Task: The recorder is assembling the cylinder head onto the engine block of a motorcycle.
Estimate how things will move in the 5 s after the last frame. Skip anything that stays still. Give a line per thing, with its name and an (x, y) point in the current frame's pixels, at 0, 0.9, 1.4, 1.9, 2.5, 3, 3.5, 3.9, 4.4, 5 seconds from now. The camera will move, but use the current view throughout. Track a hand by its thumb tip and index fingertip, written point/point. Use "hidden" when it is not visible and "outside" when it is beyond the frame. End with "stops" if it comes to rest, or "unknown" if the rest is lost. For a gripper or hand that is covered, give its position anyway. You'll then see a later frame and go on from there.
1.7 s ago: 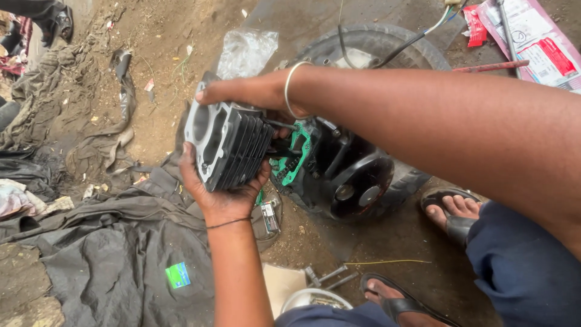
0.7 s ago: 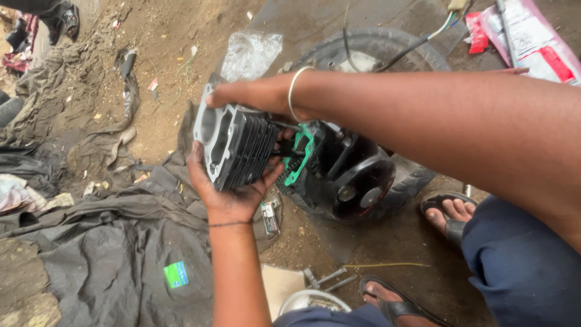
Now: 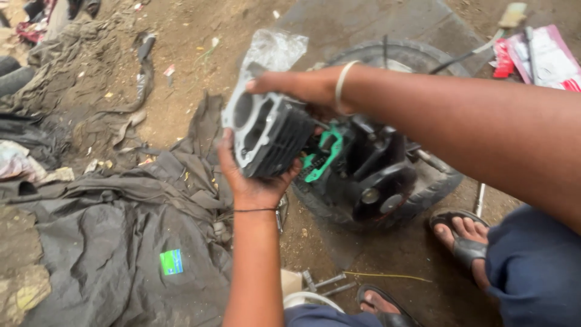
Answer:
black finned cylinder block: (267, 132) (267, 138) (264, 132) (258, 138) (268, 147) (263, 152) stops
left hand: (220, 134)/(262, 118) (215, 142)/(241, 121) (219, 139)/(240, 117) (214, 138)/(250, 111) (223, 147)/(258, 123) (220, 151)/(258, 129) (219, 152)/(250, 133) (218, 151)/(254, 132) (224, 148)/(263, 126) (221, 149)/(254, 129)
right hand: (247, 93)/(269, 108) (272, 99)/(281, 124) (258, 95)/(271, 115) (250, 91)/(250, 111) (261, 89)/(250, 109) (267, 86)/(256, 103) (267, 89)/(254, 110) (262, 88)/(256, 109) (257, 90)/(245, 115) (258, 85)/(255, 112)

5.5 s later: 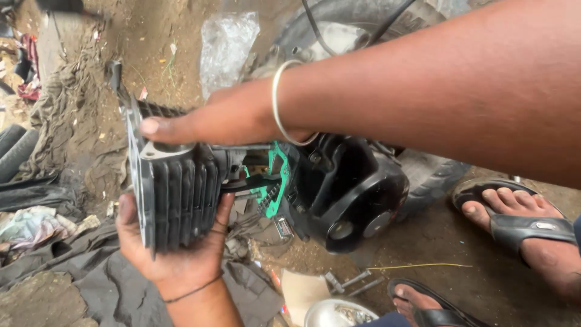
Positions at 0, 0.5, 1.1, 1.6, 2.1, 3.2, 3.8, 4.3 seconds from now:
black finned cylinder block: (174, 186) (175, 185) (176, 185) (182, 184) (179, 187) (178, 193) (173, 186) (162, 186)
left hand: (122, 200)/(163, 159) (130, 200)/(167, 161) (130, 204)/(164, 163) (127, 210)/(168, 162) (122, 209)/(166, 160) (121, 212)/(169, 163) (106, 224)/(165, 163) (118, 225)/(157, 167)
right hand: (145, 134)/(189, 125) (141, 127)/(178, 134) (138, 136)/(167, 140) (142, 136)/(167, 141) (142, 137)/(173, 143) (113, 147)/(163, 154) (107, 146)/(173, 149) (98, 164)/(164, 158)

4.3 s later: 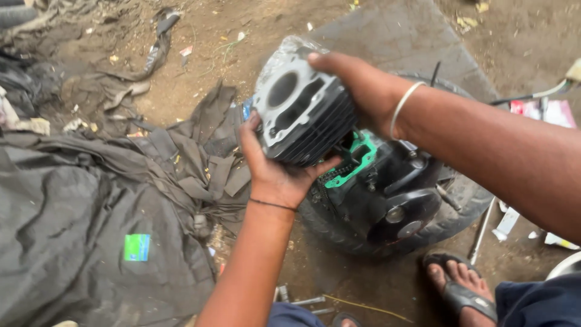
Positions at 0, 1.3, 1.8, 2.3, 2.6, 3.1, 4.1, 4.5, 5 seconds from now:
black finned cylinder block: (301, 111) (295, 115) (298, 110) (296, 117) (295, 124) (308, 121) (313, 122) (316, 122) (322, 127)
left hand: (250, 116)/(298, 97) (241, 121)/(286, 98) (243, 117)/(291, 99) (246, 121)/(292, 99) (249, 127)/(291, 107) (260, 123)/(306, 113) (268, 117)/(310, 110) (275, 115)/(313, 109) (286, 117)/(322, 114)
right hand: (308, 62)/(304, 94) (306, 64)/(299, 87) (306, 57)/(302, 80) (344, 100)/(349, 123) (333, 178)/(339, 159) (362, 140)/(357, 148) (339, 176)/(339, 153) (323, 171)/(353, 146) (327, 174)/(354, 143)

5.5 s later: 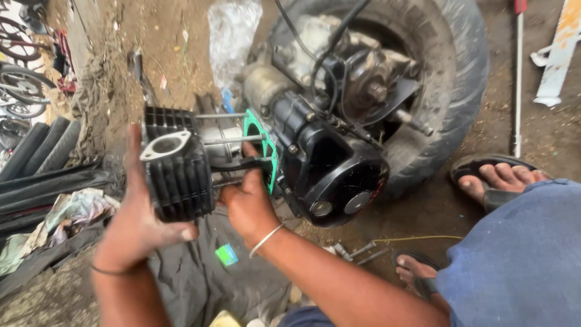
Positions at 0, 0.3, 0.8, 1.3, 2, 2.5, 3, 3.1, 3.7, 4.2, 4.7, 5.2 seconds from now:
black finned cylinder block: (177, 163) (177, 164) (173, 158) (160, 164) (162, 156) (165, 160) (163, 160) (165, 158) (162, 160) (165, 161) (168, 156) (169, 160)
left hand: (188, 234)/(122, 124) (195, 213)/(138, 112) (170, 231)/(116, 99) (154, 218)/(121, 112) (154, 208)/(123, 108) (158, 208)/(127, 109) (163, 209)/(125, 112) (162, 208)/(127, 112) (157, 210)/(125, 117) (160, 213)/(129, 121) (158, 208)/(130, 121) (156, 208)/(133, 123)
right hand: (222, 189)/(241, 143) (227, 182)/(239, 147) (226, 165)/(234, 146) (221, 159)/(225, 151) (222, 169)/(229, 149) (223, 170)/(229, 150) (223, 165)/(228, 151) (224, 164)/(229, 151) (221, 170)/(231, 154) (227, 168)/(233, 157) stops

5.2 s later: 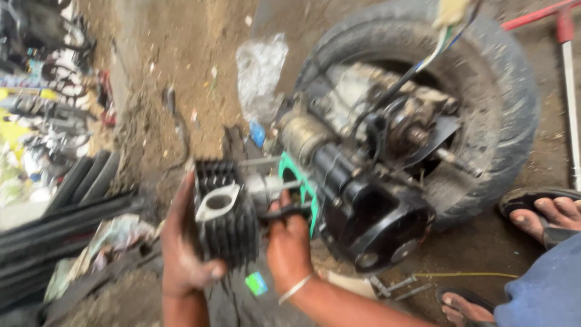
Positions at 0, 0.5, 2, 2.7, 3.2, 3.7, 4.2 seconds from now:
left hand: (221, 267)/(192, 174) (228, 266)/(195, 170) (231, 258)/(196, 177) (227, 263)/(197, 180) (228, 264)/(199, 183) (225, 265)/(197, 180) (237, 267)/(197, 155)
right hand: (274, 208)/(276, 190) (277, 207)/(279, 187) (277, 202)/(280, 189) (266, 221)/(278, 187) stops

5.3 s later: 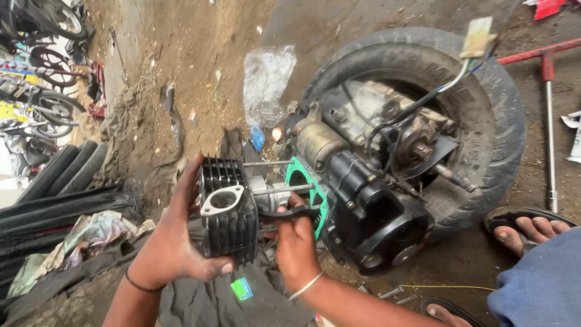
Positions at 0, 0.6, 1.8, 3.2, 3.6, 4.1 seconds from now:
left hand: (228, 269)/(195, 157) (229, 267)/(196, 155) (233, 265)/(199, 155) (237, 265)/(201, 157) stops
right hand: (280, 210)/(279, 192) (279, 196)/(275, 197) (275, 218)/(292, 186) (274, 210)/(292, 180) (278, 206)/(293, 180) (278, 204)/(294, 178)

